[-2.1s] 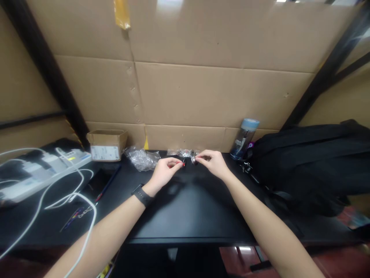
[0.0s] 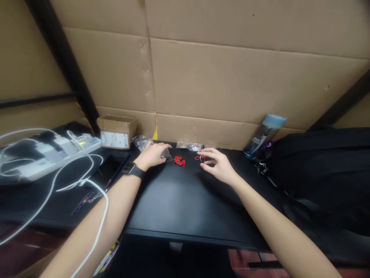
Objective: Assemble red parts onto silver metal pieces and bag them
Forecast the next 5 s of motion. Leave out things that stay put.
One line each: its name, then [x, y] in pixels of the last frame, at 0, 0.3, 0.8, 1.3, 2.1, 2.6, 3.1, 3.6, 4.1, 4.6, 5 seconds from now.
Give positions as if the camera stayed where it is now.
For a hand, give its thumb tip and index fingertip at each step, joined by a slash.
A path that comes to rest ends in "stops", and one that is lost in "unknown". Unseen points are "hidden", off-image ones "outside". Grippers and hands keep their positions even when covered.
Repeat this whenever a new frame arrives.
small red loop: [198, 158] [199, 157] [191, 160] stops
small clear plastic bag: hidden hidden hidden hidden hidden hidden [164, 151] [168, 155] [158, 146] [146, 136] [152, 140]
left hand: [164, 158]/[171, 148] [162, 154]/[169, 148] [172, 147]/[174, 146] [169, 153]/[175, 148] [166, 151]/[169, 152] [166, 147]/[168, 147] [164, 138]/[167, 136] [164, 139]/[164, 140] unknown

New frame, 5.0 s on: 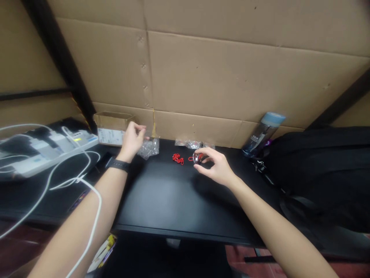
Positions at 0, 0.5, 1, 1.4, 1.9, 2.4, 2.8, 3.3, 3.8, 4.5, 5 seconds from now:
silver metal disc: [197, 158] [195, 159] [197, 158] [207, 148] [202, 168] [196, 174] [196, 177] [197, 176] [189, 176] stops
small red loop: [191, 158] [190, 160] [192, 158] [202, 149] [204, 164] [197, 169] [196, 173] [193, 171] [189, 170] [188, 170] [190, 174]
small clear plastic bag: [150, 137] [160, 144] [161, 135] [193, 173] [191, 180] [187, 175] [187, 176] [187, 175] [187, 176] [185, 177] [178, 181]
left hand: [145, 130]/[142, 129] [161, 139]/[159, 137] [162, 137]/[162, 136] [187, 177]/[188, 174] [190, 194]/[198, 170] [188, 189]/[196, 166] [188, 189]/[196, 165] [188, 188]/[197, 165] [188, 188]/[196, 165] [188, 186]/[196, 163] [184, 177]/[191, 159]
right hand: [197, 165]/[194, 154] [196, 167]/[194, 156] [198, 165]/[195, 153] [207, 157]/[206, 146] [205, 175]/[201, 165] [199, 183]/[194, 170] [199, 186]/[195, 175] [197, 182]/[194, 175] [191, 183]/[194, 175] [191, 175]/[192, 174] [193, 179]/[190, 175]

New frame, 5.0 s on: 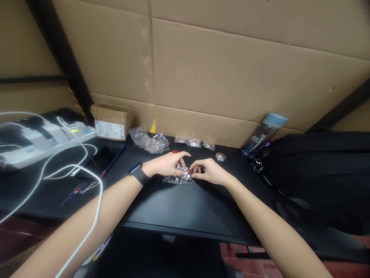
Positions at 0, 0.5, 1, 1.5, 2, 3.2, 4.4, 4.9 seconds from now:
silver metal disc: [186, 174] [183, 176] [184, 174] [185, 170] [188, 165] [198, 164] [199, 168] [193, 168]
small red loop: [189, 171] [187, 171] [186, 173] [185, 171] [184, 164] [199, 165] [199, 169] [194, 169]
small clear plastic bag: [177, 178] [175, 177] [176, 177] [176, 173] [181, 168] [198, 165] [198, 168] [194, 166]
left hand: [183, 174]/[191, 157] [185, 173]/[190, 161] [184, 173]/[191, 159] [184, 171]/[190, 155] [187, 163]/[189, 148] [194, 161]/[196, 153] [195, 162]/[196, 162] [194, 158]/[195, 160]
right hand: [192, 177]/[190, 172] [186, 177]/[190, 172] [190, 180]/[191, 164] [191, 178]/[190, 156] [195, 169]/[194, 151] [207, 155]/[207, 146] [208, 173]/[197, 166] [204, 167]/[200, 156]

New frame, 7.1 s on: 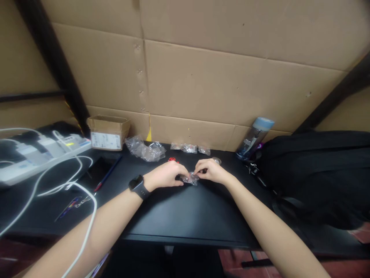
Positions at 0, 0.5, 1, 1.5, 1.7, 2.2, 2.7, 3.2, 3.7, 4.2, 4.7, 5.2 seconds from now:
silver metal disc: [190, 178] [189, 179] [190, 175] [191, 170] [192, 165] [209, 145] [202, 150] stops
small red loop: hidden hidden hidden [189, 168] [188, 164] [206, 143] [199, 150] [199, 150] [199, 150] [199, 150] hidden hidden
small clear plastic bag: [190, 178] [189, 179] [189, 173] [191, 171] [191, 166] [209, 145] [202, 150] stops
silver metal disc: [217, 160] [217, 160] [217, 160] [217, 160] [217, 160] [217, 160] [217, 160] [215, 161] [214, 158] [193, 170] [193, 164] [191, 165]
small red loop: hidden hidden hidden hidden hidden hidden hidden hidden hidden [178, 167] [184, 161] [189, 165]
right hand: [197, 176]/[193, 177] [192, 187]/[191, 180] [195, 173]/[191, 174] [196, 167]/[194, 163] [193, 170]/[192, 160] [210, 146]/[213, 145] [212, 149]/[213, 146] [215, 165]/[213, 157] [214, 163]/[210, 154] [197, 175]/[191, 165] [194, 172]/[191, 158] [193, 173]/[192, 158]

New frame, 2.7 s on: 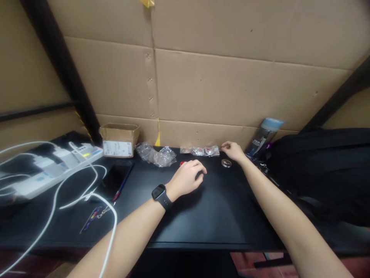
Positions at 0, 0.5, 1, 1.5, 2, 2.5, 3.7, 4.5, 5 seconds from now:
silver metal disc: [226, 163] [226, 162] [226, 160] [207, 173] [208, 168] stops
small red loop: hidden hidden hidden [190, 170] [197, 165] [203, 169] hidden hidden [203, 169]
left hand: [201, 175]/[206, 175] [188, 165]/[190, 168] [176, 157]/[178, 156] [189, 169]/[193, 169] [198, 166]/[199, 165] [202, 169]/[204, 170] [202, 168]/[208, 169] [207, 168]/[206, 159] [210, 175]/[208, 161]
right hand: [221, 151]/[221, 148] [226, 166]/[223, 158] [225, 165]/[221, 156] [210, 178]/[204, 168] [209, 176]/[204, 161] [209, 176]/[206, 162] [210, 176]/[208, 158] [208, 176]/[207, 161] [209, 171]/[207, 169]

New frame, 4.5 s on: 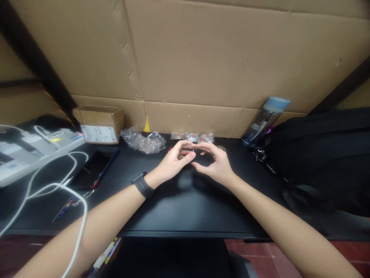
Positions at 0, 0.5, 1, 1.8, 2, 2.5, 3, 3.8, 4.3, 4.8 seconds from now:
silver metal disc: [193, 152] [193, 154] [191, 153] [197, 161] stops
silver metal disc: [221, 148] [221, 148] [221, 148] [221, 148] [223, 151] [221, 149] [220, 150] [209, 147] [199, 153] [194, 155]
small red loop: hidden hidden hidden hidden hidden hidden hidden [182, 155] [195, 154] [191, 154]
left hand: [194, 155]/[195, 146] [197, 162]/[197, 148] [197, 161]/[196, 149] [194, 177]/[203, 168] [192, 178]/[204, 167] [179, 160]/[183, 152] [178, 156]/[180, 155] [183, 154]/[184, 156] [194, 157]/[195, 155] [192, 155]/[194, 154]
right hand: [195, 164]/[194, 147] [197, 158]/[195, 156] [202, 156]/[201, 156] [203, 160]/[203, 160] [220, 157]/[217, 150] [222, 153]/[219, 147] [221, 151]/[219, 147] [208, 154]/[206, 142] [202, 160]/[201, 144] [198, 165]/[196, 148]

